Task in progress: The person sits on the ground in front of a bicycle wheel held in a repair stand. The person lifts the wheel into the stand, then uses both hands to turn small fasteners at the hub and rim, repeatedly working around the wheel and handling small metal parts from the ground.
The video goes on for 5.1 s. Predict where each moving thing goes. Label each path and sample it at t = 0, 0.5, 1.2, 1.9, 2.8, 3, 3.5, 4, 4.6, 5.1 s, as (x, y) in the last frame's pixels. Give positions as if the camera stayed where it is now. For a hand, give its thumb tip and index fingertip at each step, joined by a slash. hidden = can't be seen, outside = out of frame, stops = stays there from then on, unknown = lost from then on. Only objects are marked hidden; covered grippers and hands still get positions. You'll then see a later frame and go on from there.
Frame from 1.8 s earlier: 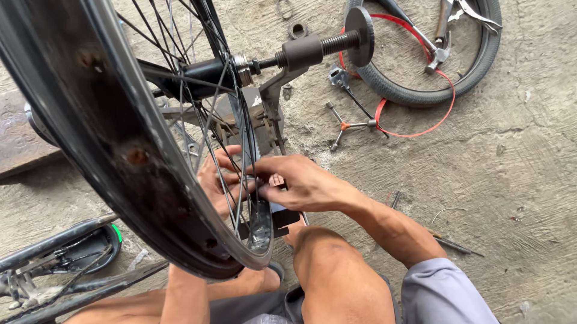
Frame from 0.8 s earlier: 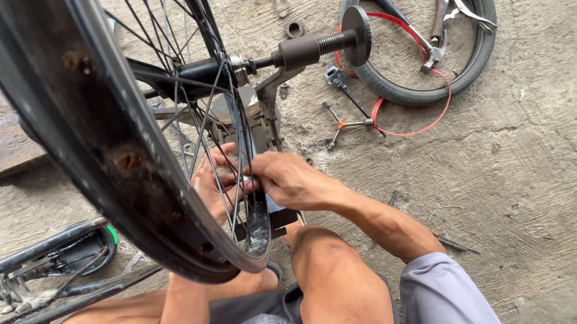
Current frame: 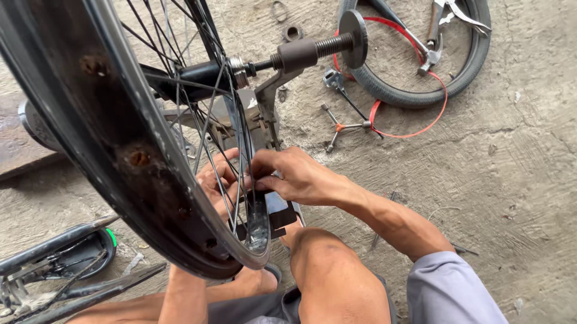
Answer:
round metal spoke wrench: (247, 184) (252, 187) (243, 187) hidden (271, 160) (264, 183) (250, 185) stops
left hand: (247, 181)/(231, 189) (253, 185)/(236, 174) (246, 194)/(238, 188) (249, 173)/(247, 187) (245, 172)/(242, 175) (245, 169)/(244, 168) (246, 176)/(245, 173) (242, 173)/(241, 171) (233, 172)/(240, 177) (246, 182)/(237, 171)
right hand: (260, 184)/(252, 175) (256, 181)/(249, 176) (255, 178)/(246, 177) (263, 178)/(248, 162) (281, 165)/(275, 154) (276, 188)/(268, 173) (262, 184)/(256, 177) (259, 183)/(250, 172) (262, 183)/(252, 173) (260, 188)/(253, 175)

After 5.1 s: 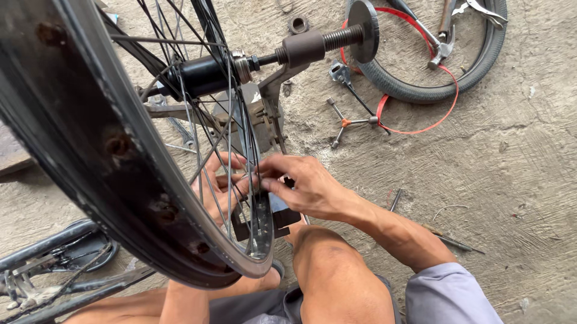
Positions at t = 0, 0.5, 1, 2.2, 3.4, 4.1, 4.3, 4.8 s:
left hand: (249, 180)/(240, 168) (250, 182)/(239, 164) (244, 182)/(243, 184) (249, 174)/(241, 168) (241, 184)/(240, 176) (239, 181)/(240, 184) (251, 181)/(243, 163) (253, 183)/(243, 173)

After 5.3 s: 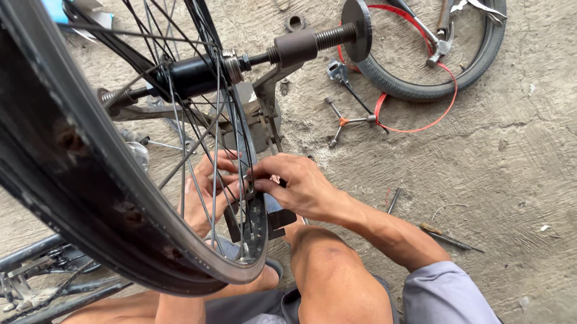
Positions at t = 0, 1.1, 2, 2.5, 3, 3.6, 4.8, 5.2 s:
black spoked bicycle wheel: (133, 140) (131, 143) (206, 121) (233, 122) (155, 128) stops
round metal spoke wrench: (247, 185) (272, 157) hidden hidden hidden hidden hidden (370, 273)
left hand: (245, 183)/(236, 163) (246, 193)/(245, 178) (254, 197)/(248, 177) (240, 180)/(242, 173) (250, 178)/(246, 157) (252, 176)/(247, 153) (250, 175)/(249, 166) (251, 187)/(250, 180)
right hand: (256, 186)/(253, 173) (281, 160)/(277, 148) (290, 288)/(280, 279) (259, 203)/(252, 199) (258, 203)/(252, 187) (258, 200)/(252, 185) (262, 220)/(256, 214) (376, 298)/(370, 248)

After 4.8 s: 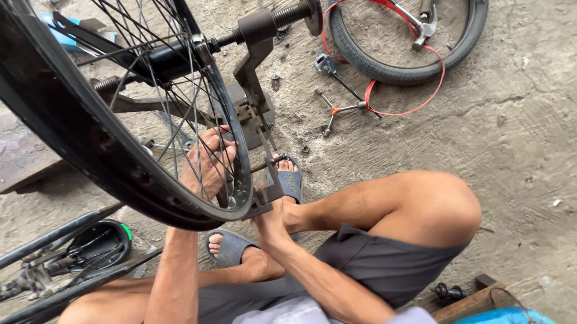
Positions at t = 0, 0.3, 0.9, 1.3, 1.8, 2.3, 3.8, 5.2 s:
black spoked bicycle wheel: (137, 106) (137, 102) (125, 131) (123, 129) (123, 127) (123, 129) (124, 129) (125, 124)
round metal spoke wrench: hidden (341, 221) (245, 152) (238, 156) (232, 157) (232, 154) (231, 159) (231, 159)
left hand: (232, 147)/(231, 140) (230, 155)/(231, 150) (222, 145)/(228, 153) (221, 144)/(225, 157) (226, 158)/(225, 155) (227, 155)/(226, 144) (228, 156)/(221, 145) (229, 159)/(221, 139)
right hand: (250, 193)/(245, 188) (348, 243)/(340, 199) (254, 148)/(243, 139) (249, 153)/(240, 144) (243, 156)/(236, 143) stops

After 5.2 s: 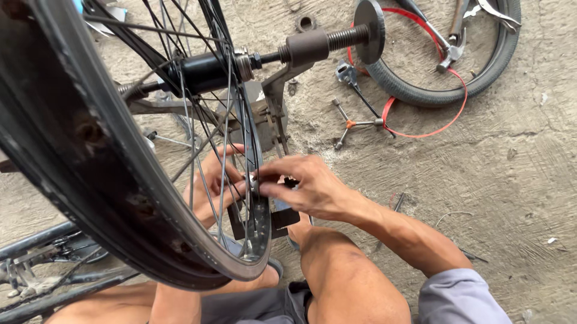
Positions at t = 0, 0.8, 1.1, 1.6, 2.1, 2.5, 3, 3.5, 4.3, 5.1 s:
round metal spoke wrench: (252, 184) (251, 183) (252, 182) (252, 183) (250, 181) (253, 180) (249, 189) (283, 164) (250, 186) (251, 184)
left hand: (249, 183)/(242, 158) (244, 183)/(242, 168) (251, 179)/(238, 170) (256, 179)/(244, 164) (250, 187)/(240, 149) (258, 172)/(243, 169) (245, 155)/(241, 154) (244, 176)/(244, 178) (233, 174)/(239, 173) (245, 177)/(241, 176)
right hand: (268, 187)/(261, 172) (261, 180)/(257, 173) (267, 183)/(263, 174) (265, 194)/(261, 180) (263, 182)/(257, 178) (265, 187)/(259, 169) (262, 189)/(258, 179) (289, 171)/(286, 158) (267, 185)/(253, 174) (262, 185)/(252, 176)

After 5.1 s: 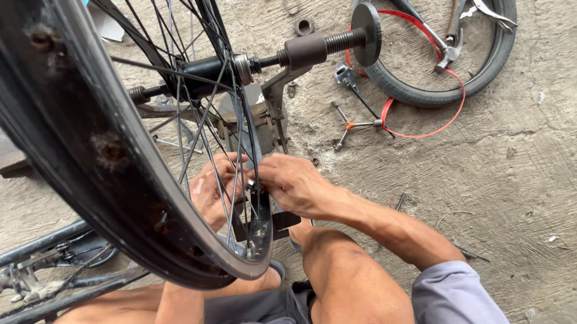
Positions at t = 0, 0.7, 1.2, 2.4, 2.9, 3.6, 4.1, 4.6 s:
left hand: (245, 178)/(241, 177) (239, 183)/(240, 178) (244, 182)/(238, 187) (248, 187)/(243, 175) stops

